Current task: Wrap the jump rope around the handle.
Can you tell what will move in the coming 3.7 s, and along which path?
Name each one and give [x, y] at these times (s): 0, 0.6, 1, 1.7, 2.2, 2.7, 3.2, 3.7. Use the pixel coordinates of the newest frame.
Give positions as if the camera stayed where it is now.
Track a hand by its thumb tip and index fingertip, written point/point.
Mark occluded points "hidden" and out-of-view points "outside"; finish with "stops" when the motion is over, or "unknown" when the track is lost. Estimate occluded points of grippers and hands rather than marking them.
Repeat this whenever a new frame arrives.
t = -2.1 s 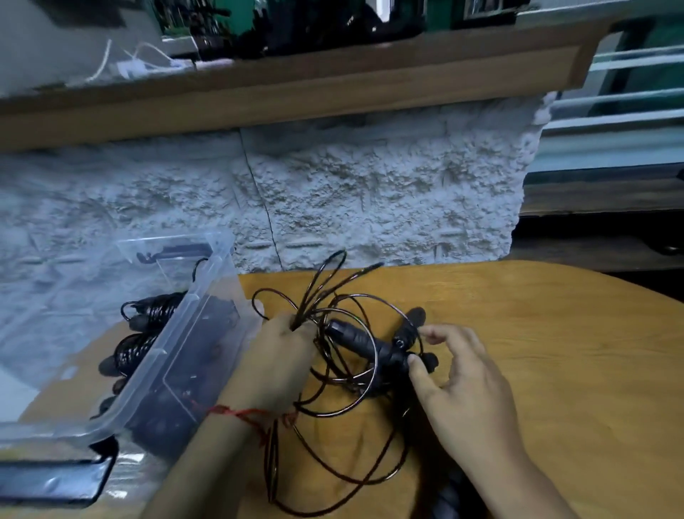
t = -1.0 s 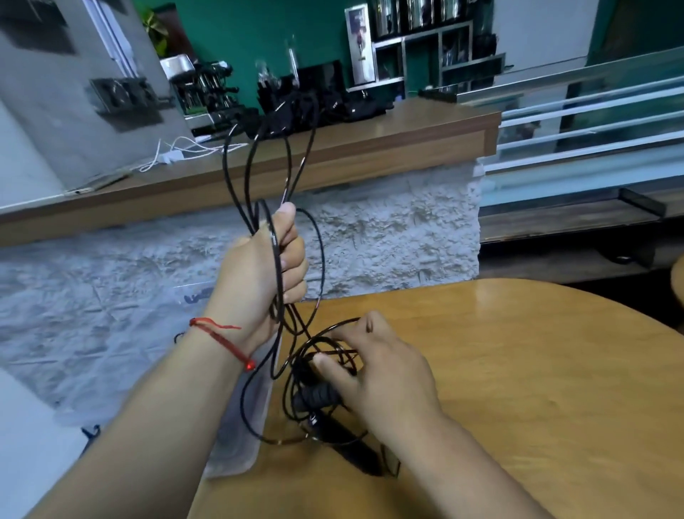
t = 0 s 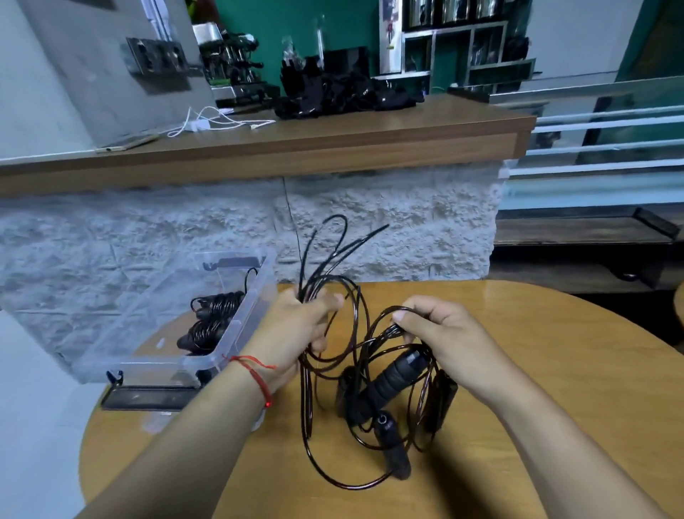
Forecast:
black jump rope with foam handles: [326, 348] [349, 360] [298, 339] [272, 316] [291, 337] [297, 345] [313, 349] [313, 353]
black jump rope with foam handles: [387, 387] [387, 392] [334, 330] [342, 338] [357, 350] [363, 355] [346, 366] [363, 366]
left hand: [340, 299]/[320, 303] [359, 326]/[355, 344] [291, 291]/[295, 308] [263, 282]/[272, 309] [287, 296]/[295, 317] [306, 320]/[316, 327] [327, 328]/[330, 347] [309, 324]/[329, 344]
right hand: [394, 311]/[404, 338] [371, 322]/[377, 307] [416, 401]/[416, 384] [374, 376]/[370, 352] [390, 385]/[387, 338] [389, 384]/[396, 358] [348, 377]/[348, 348] [365, 354]/[369, 359]

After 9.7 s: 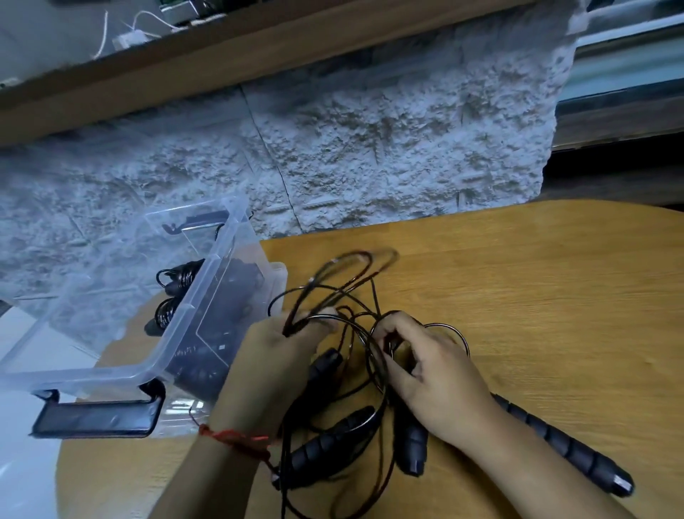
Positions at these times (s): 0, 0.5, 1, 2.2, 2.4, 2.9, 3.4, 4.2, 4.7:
black jump rope with foam handles: [321, 342] [251, 264] [70, 229] [114, 264] [182, 291] [283, 312] [44, 272] outside outside
black jump rope with foam handles: [374, 412] [323, 502] [294, 518] hidden hidden outside outside outside outside
left hand: [329, 303]/[322, 341] [258, 220]/[280, 248] [60, 151]/[97, 155] [74, 152]/outside [175, 177]/[90, 284] [235, 280]/[228, 334] [26, 116]/outside outside outside
right hand: [376, 352]/[380, 345] [366, 306]/[361, 268] [371, 302]/[360, 295] [360, 306]/[343, 289] [302, 329]/[344, 342] [429, 204]/[427, 221] [415, 277]/[444, 287] [386, 364]/[385, 352] [425, 369]/[424, 342]

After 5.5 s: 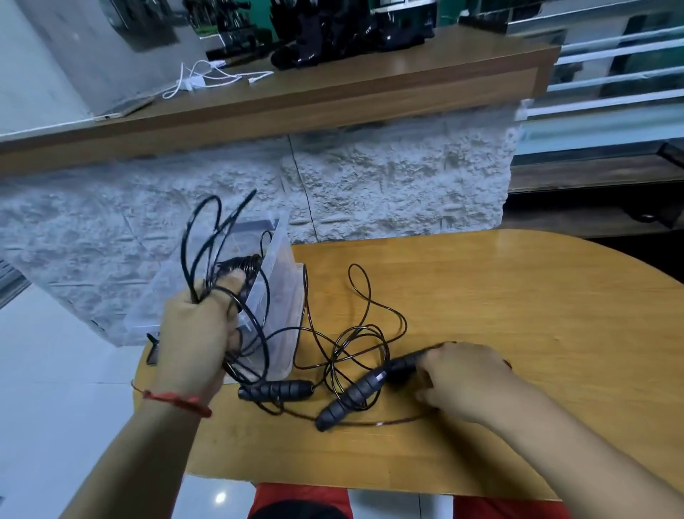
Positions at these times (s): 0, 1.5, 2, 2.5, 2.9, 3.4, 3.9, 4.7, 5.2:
black jump rope with foam handles: [246, 316] [304, 345] [311, 335] [309, 329] [320, 332] [316, 333] [338, 347] [297, 315] [306, 288]
black jump rope with foam handles: [337, 375] [337, 375] [337, 375] [337, 375] [337, 375] [349, 378] [370, 383] [369, 380] [376, 377]
left hand: [239, 277]/[218, 302] [299, 300]/[313, 325] [300, 317]/[295, 337] [313, 299]/[317, 317] [323, 301]/[329, 332] [303, 301]/[318, 320] [349, 344]/[354, 346] [283, 280]/[301, 297] [288, 250]/[301, 255]
right hand: [418, 387]/[417, 371] [354, 361]/[361, 354] [351, 370]/[377, 370] [332, 365]/[389, 373] [349, 344]/[357, 324] [360, 326]/[388, 346] [359, 324]/[367, 331] [381, 349]/[386, 333] [442, 322]/[451, 334]

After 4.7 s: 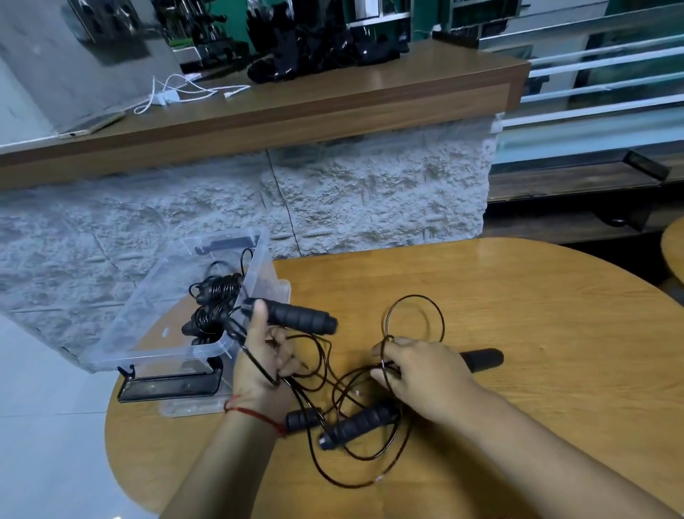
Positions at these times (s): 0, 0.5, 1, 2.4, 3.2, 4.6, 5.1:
black jump rope with foam handles: [280, 337] [289, 309] [285, 209] [374, 140] [373, 218] [416, 227] [441, 219]
black jump rope with foam handles: [358, 407] [365, 401] [362, 428] [362, 428] [362, 428] [416, 367] [458, 354]
left hand: [265, 301]/[284, 318] [269, 271]/[283, 275] [275, 113]/[284, 114] [351, 154]/[370, 197] [298, 141]/[317, 131] [447, 382]/[428, 367] unknown
right hand: [369, 369]/[374, 351] [430, 338]/[440, 350] [330, 392]/[340, 289] outside/[364, 26] [338, 178]/[352, 208] [398, 194]/[410, 213] [421, 189]/[435, 206]

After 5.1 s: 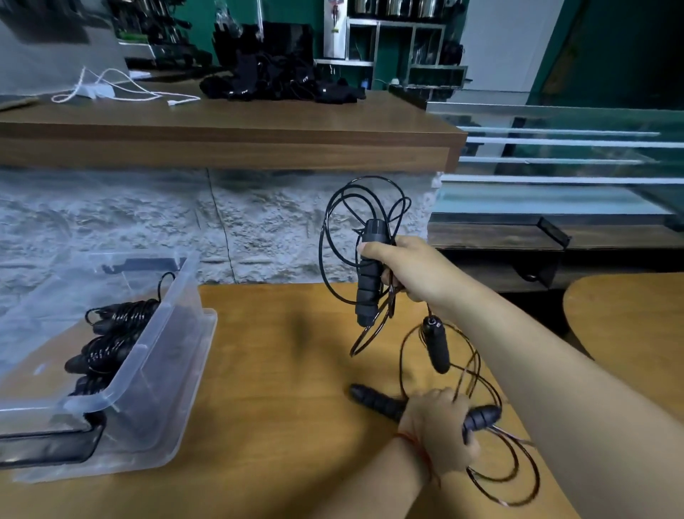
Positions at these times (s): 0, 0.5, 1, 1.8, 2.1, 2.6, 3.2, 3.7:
black jump rope with foam handles: [376, 273] [362, 283] [314, 310] [295, 347] [290, 359] [279, 345] [278, 331] [285, 329]
black jump rope with foam handles: [386, 406] [421, 393] stops
right hand: [359, 241]/[372, 259] [347, 253]/[361, 269] [299, 280]/[308, 295] [347, 290]/[335, 284] [324, 280]/[319, 280] [309, 316]/[308, 312] [280, 363]/[286, 334] [296, 353]/[298, 332]

